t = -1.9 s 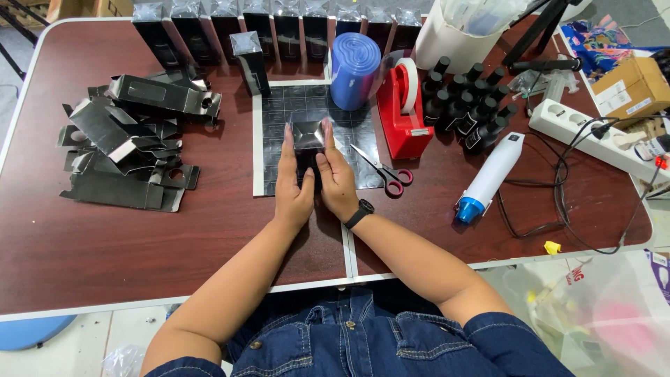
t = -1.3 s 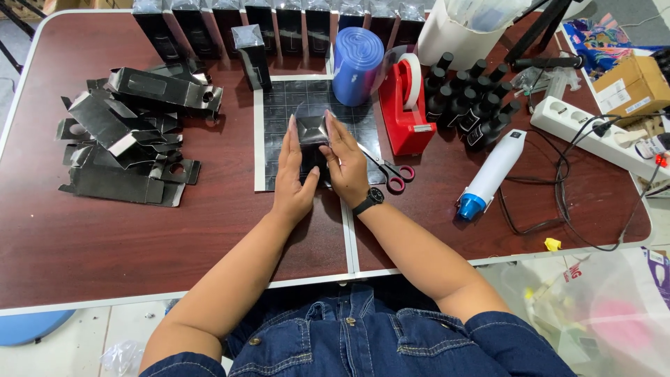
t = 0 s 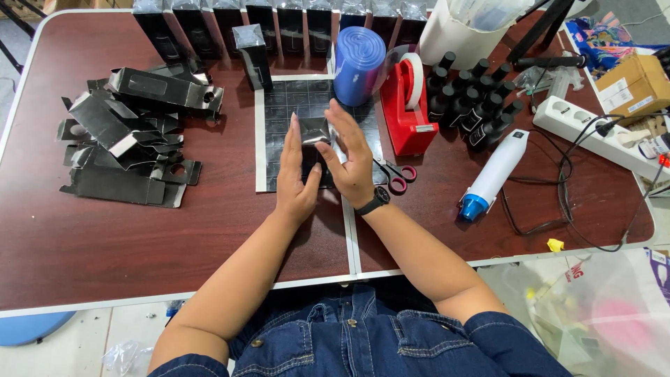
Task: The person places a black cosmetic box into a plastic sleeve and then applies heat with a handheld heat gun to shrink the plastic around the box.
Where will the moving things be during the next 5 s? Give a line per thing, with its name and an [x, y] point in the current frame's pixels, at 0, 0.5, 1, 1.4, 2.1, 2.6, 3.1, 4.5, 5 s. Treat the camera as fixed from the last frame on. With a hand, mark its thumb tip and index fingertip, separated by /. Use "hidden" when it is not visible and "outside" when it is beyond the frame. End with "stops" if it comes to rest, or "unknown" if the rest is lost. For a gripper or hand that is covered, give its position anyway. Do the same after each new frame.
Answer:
left hand: [317, 164]/[297, 123] [322, 167]/[299, 126] [322, 174]/[296, 127] [325, 176]/[292, 125] [325, 185]/[298, 130] [327, 183]/[303, 132] [325, 181]/[301, 129] [324, 182]/[304, 133] [317, 182]/[304, 130]
right hand: [318, 141]/[327, 110] [296, 134]/[303, 137] [356, 137]/[341, 109] [359, 147]/[335, 106] [318, 162]/[333, 124] [319, 158]/[341, 121] [318, 157]/[333, 120] [330, 149]/[324, 133] [335, 147]/[323, 133]

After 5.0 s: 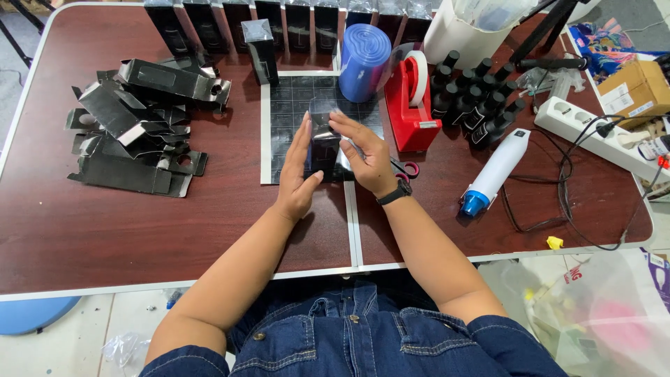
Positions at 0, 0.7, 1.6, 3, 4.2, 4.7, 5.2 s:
left hand: [323, 172]/[310, 121] [311, 161]/[316, 125] [312, 162]/[315, 122] [320, 171]/[318, 124] [309, 160]/[321, 133] [315, 153]/[322, 135] [318, 148]/[319, 141]
right hand: [341, 139]/[329, 124] [329, 148]/[328, 125] [343, 131]/[347, 104] [332, 151]/[329, 129] [327, 159]/[330, 125] [329, 148]/[326, 132] [328, 148]/[327, 135]

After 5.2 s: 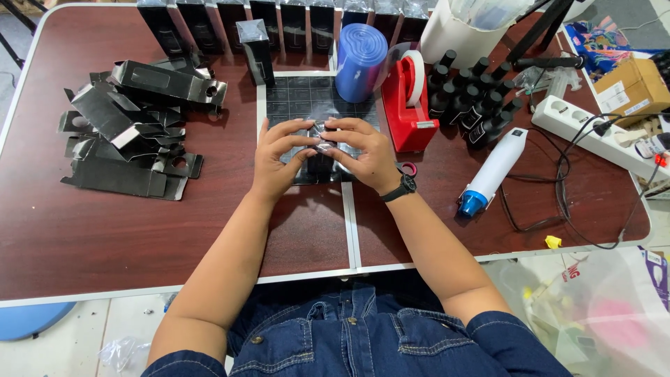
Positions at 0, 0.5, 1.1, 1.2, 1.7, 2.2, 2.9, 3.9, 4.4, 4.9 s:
left hand: [315, 149]/[316, 142] [308, 138]/[314, 142] [313, 139]/[313, 142] [314, 141]/[311, 143] [319, 139]/[314, 141] [315, 136]/[313, 136] [316, 134]/[307, 110] [319, 133]/[319, 115] [318, 133]/[321, 120] [317, 135]/[319, 127]
right hand: [325, 149]/[324, 136] [325, 148]/[324, 137] [328, 140]/[327, 135] [329, 140]/[327, 135] [327, 138]/[325, 135] [326, 136]/[326, 135] [324, 132]/[336, 109] [324, 135]/[326, 114] [325, 134]/[327, 115] [324, 135]/[324, 122]

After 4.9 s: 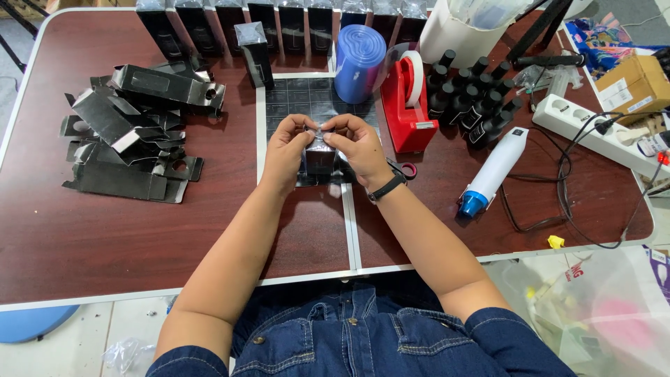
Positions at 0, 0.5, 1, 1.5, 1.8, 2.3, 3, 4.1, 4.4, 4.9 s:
left hand: [314, 137]/[316, 129] [313, 139]/[313, 130] [319, 155]/[309, 136] [315, 165]/[314, 144] [311, 168]/[314, 147] [296, 172]/[306, 146] [302, 176]/[315, 150] [316, 178]/[323, 142] [318, 180]/[325, 142] [325, 167]/[326, 138]
right hand: [321, 137]/[322, 124] [321, 137]/[322, 129] [327, 141]/[317, 134] [332, 138]/[325, 134] [329, 141]/[328, 139] [327, 155]/[325, 141] [331, 142]/[324, 138] [328, 139]/[324, 138] [331, 137]/[325, 137] [330, 137]/[326, 133]

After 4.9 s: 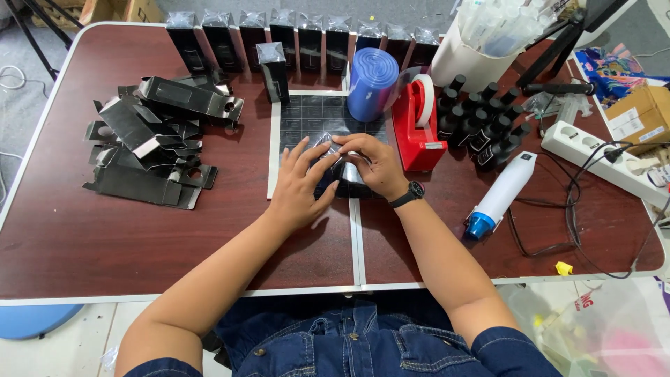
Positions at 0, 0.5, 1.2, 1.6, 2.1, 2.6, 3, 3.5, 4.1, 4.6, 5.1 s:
piece of clear tape: hidden hidden hidden hidden hidden hidden hidden [433, 141] [434, 148] [424, 163] [403, 154]
left hand: [336, 183]/[338, 155] [337, 170]/[339, 155] stops
right hand: [343, 154]/[338, 150] [343, 155]/[341, 147] [460, 113]/[456, 109] [436, 129]/[435, 136] [432, 137]/[433, 141] [437, 135]/[435, 138] [436, 137]/[436, 140] [442, 139]/[441, 145] [435, 149]/[433, 150] [425, 163]/[424, 166] [403, 155]/[403, 151]

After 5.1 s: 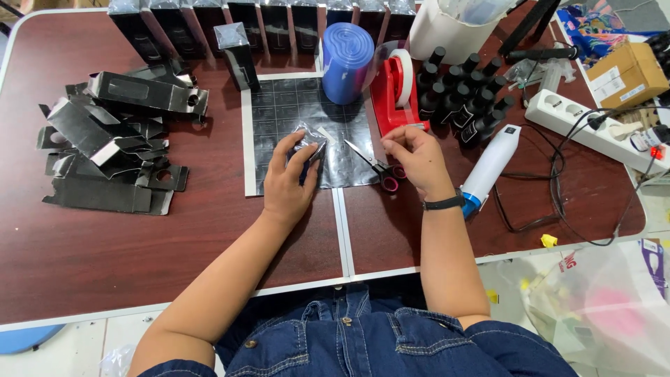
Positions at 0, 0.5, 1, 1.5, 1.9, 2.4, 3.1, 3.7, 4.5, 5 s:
black cosmetic box in clear plastic sleeve: [309, 149] [307, 146] [308, 148] [314, 157] [318, 167] [315, 174] stops
piece of clear tape: [383, 140] [330, 123] [325, 133] [339, 149] [343, 162] [335, 170] [338, 168] [332, 172] stops
left hand: [315, 161]/[315, 146] [311, 162]/[313, 146] [312, 163]/[313, 146] [318, 176]/[328, 175] [315, 182]/[334, 188] [315, 185]/[334, 192] [315, 182]/[339, 189] [310, 183]/[329, 188] [312, 185]/[331, 190] [314, 187]/[331, 192]
right hand: [384, 142]/[383, 137] [334, 125]/[332, 115] [332, 134]/[328, 128] [350, 147]/[343, 138] [348, 166]/[350, 93] [338, 170]/[331, 106] [340, 170]/[340, 114] [333, 173]/[331, 127] [330, 173]/[334, 125] [333, 174]/[344, 120]

